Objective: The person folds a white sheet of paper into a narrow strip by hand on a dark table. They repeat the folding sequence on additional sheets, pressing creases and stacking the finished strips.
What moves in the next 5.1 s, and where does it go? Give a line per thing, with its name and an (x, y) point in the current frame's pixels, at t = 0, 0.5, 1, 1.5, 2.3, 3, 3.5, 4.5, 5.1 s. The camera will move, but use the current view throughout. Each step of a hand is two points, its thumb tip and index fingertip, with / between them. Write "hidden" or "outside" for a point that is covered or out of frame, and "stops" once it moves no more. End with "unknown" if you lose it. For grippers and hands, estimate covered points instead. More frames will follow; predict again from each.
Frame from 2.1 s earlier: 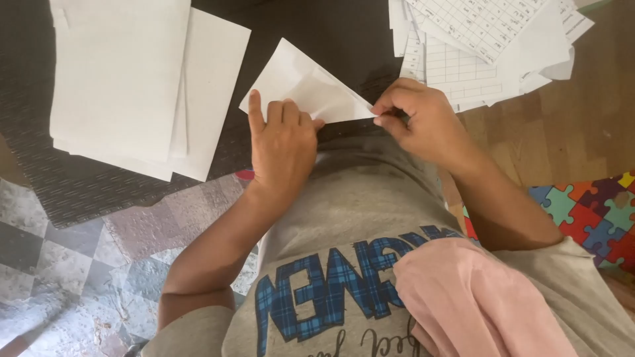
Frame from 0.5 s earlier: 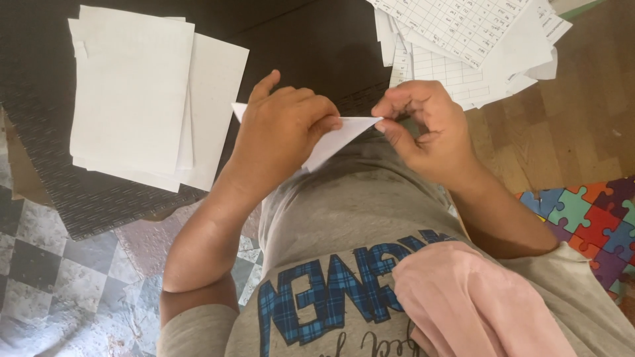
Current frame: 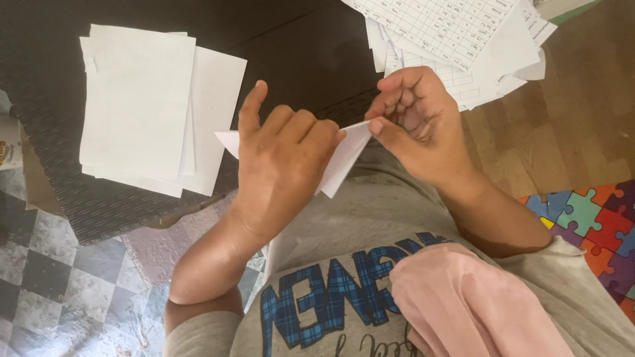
folded white paper: (339, 157) (332, 160) (341, 167) (342, 171) (346, 183) (356, 172) (346, 152) (308, 106) (308, 109)
left hand: (341, 122)/(320, 146) (327, 116)/(313, 136) (341, 132)/(332, 140) (347, 144)/(339, 150) (334, 153)/(349, 134) (344, 155)/(338, 168) (333, 139)/(317, 116) (301, 83)/(303, 72) (297, 83)/(304, 75)
right hand: (371, 120)/(381, 90) (409, 110)/(401, 85) (380, 135)/(375, 128) (385, 141)/(385, 140) (393, 121)/(396, 134) (372, 129)/(370, 134) (367, 107)/(369, 113) (322, 161)/(307, 112) (322, 157)/(306, 100)

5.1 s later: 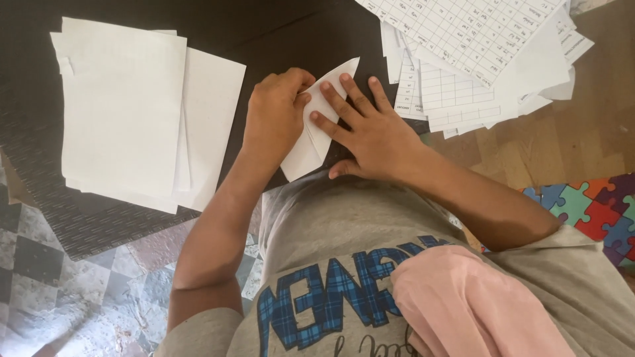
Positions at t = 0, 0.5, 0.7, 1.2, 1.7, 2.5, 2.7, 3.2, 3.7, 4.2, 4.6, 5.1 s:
folded white paper: (314, 124) (306, 124) (309, 122) (287, 111) (291, 117) (295, 119) (294, 115) (293, 138) (296, 154) (300, 151) (304, 149) (304, 146)
left hand: (302, 95)/(310, 87) (308, 96)/(316, 94) (306, 90)/(314, 95) (324, 117)/(329, 108) (345, 170)/(334, 125) (308, 170)/(296, 160) (312, 151)/(313, 142) (300, 161)/(295, 149) (336, 165)/(325, 146) (314, 148)/(321, 140) (324, 144)/(327, 143) (319, 148)/(328, 137)
right hand: (327, 176)/(311, 114) (336, 105)/(336, 81) (337, 94)/(340, 95) (338, 91)/(342, 100) (335, 92)/(345, 101) (353, 106)/(351, 104) (349, 119)/(349, 116) (355, 129)/(360, 138) (357, 127)/(351, 137) (365, 119)/(354, 124) (373, 111)/(367, 120) (389, 118)/(367, 116)

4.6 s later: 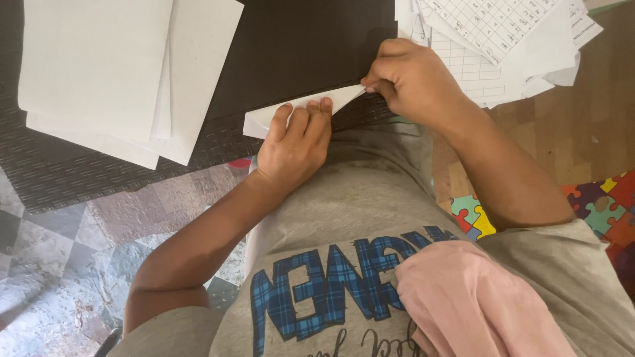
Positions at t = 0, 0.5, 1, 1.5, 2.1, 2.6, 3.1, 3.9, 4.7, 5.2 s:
folded white paper: (300, 109) (300, 107) (305, 105) (302, 105) (300, 105) (302, 106) (303, 105) (301, 109) (305, 109) (326, 110)
left hand: (323, 105)/(326, 103) (316, 110)/(327, 97) (314, 112)/(327, 96) (312, 117)/(327, 95) (311, 115)/(326, 96) (319, 110)/(325, 98) (322, 109)/(324, 100) (283, 146)/(293, 115) (309, 113)/(286, 88) (294, 94)/(305, 117)
right hand: (375, 78)/(369, 86) (390, 88)/(368, 84) (388, 70)/(381, 78) (376, 87)/(376, 83) (388, 84)/(377, 82) (379, 88)/(379, 86) (380, 87)/(386, 95) (338, 153)/(321, 103) (326, 151)/(323, 99) (333, 97)/(330, 104)

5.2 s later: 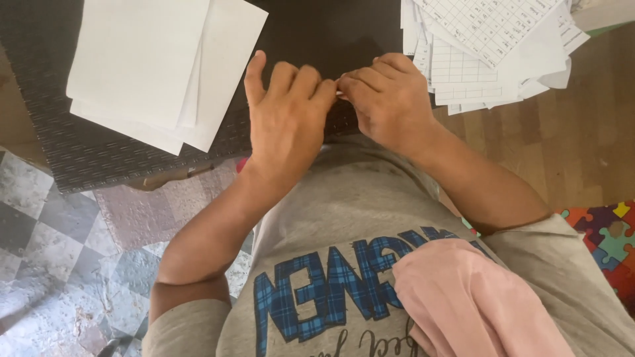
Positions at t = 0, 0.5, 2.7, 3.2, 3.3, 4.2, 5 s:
folded white paper: (339, 94) (292, 108) hidden hidden hidden hidden hidden
white paper sheet: (137, 50) (137, 50) (137, 50) (137, 50) (137, 50) (336, 5) (345, 78)
left hand: (312, 78)/(320, 99) (233, 132)/(241, 131) outside (204, 115)/(173, 83) (199, 119)/(176, 87) (265, 76)/(268, 54) (296, 99)/(295, 85)
right hand: (346, 82)/(342, 90) (376, 84)/(370, 57) unknown

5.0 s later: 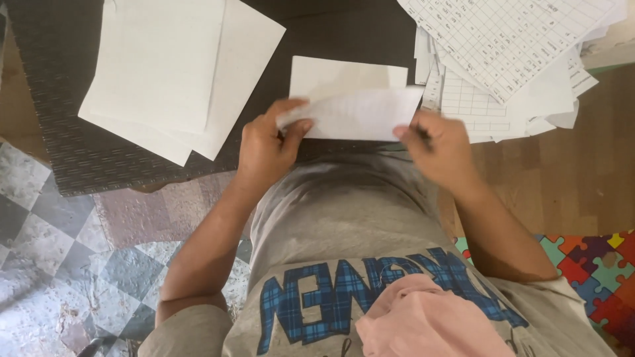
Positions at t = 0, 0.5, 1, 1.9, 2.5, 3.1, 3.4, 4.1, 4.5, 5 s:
white paper sheet: (352, 104) (326, 107) (325, 124) (319, 158) (343, 142) (361, 158) (366, 128) (380, 127) (353, 122) (331, 95)
left hand: (304, 126)/(304, 113) (302, 118)/(272, 71) (303, 136)/(285, 92) (335, 142)/(323, 124) (338, 135)/(332, 137) (352, 145)/(341, 153) (314, 130)/(303, 133) (285, 126)/(268, 114) (265, 116)/(249, 109) (280, 75)/(277, 83)
right hand: (389, 136)/(392, 137) (402, 118)/(412, 80) (379, 126)/(377, 119) (353, 122)/(358, 109) (363, 134)/(360, 141) (387, 135)/(379, 151) (427, 104)/(423, 116) (450, 103)/(455, 112) (420, 79)/(415, 99) (372, 44)/(380, 59)

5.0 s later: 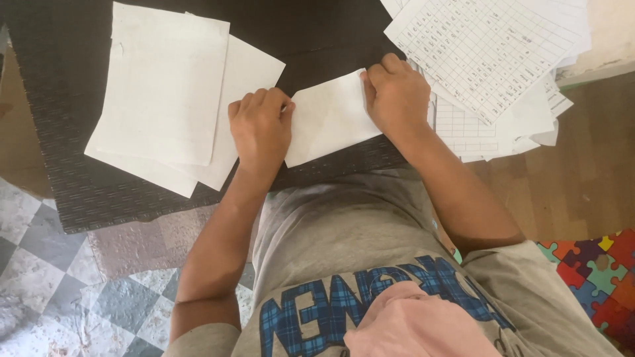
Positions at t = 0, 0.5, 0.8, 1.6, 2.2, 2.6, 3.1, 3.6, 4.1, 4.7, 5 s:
white paper sheet: (327, 117) (328, 118) (334, 114) (335, 112) (333, 115) (324, 113) (318, 113) (337, 117) (341, 125) (368, 145) (359, 152)
left hand: (283, 105)/(281, 112) (280, 101)/(296, 85) (319, 123)/(325, 93) (326, 133)/(324, 94) (326, 156)/(323, 95) (313, 164)/(319, 130) (312, 201)/(303, 156) (333, 140)/(321, 97) (323, 119)/(316, 105) (327, 138)/(323, 143) (319, 142)/(312, 144)
right hand: (369, 74)/(376, 86) (364, 78)/(374, 73) (367, 76)/(367, 82) (334, 181)/(345, 125) (334, 199)/(339, 135) (338, 202)/(327, 142) (345, 122)/(351, 101) (357, 113)/(367, 77) (370, 100)/(390, 62) (421, 116)/(416, 131) (417, 103)/(411, 124)

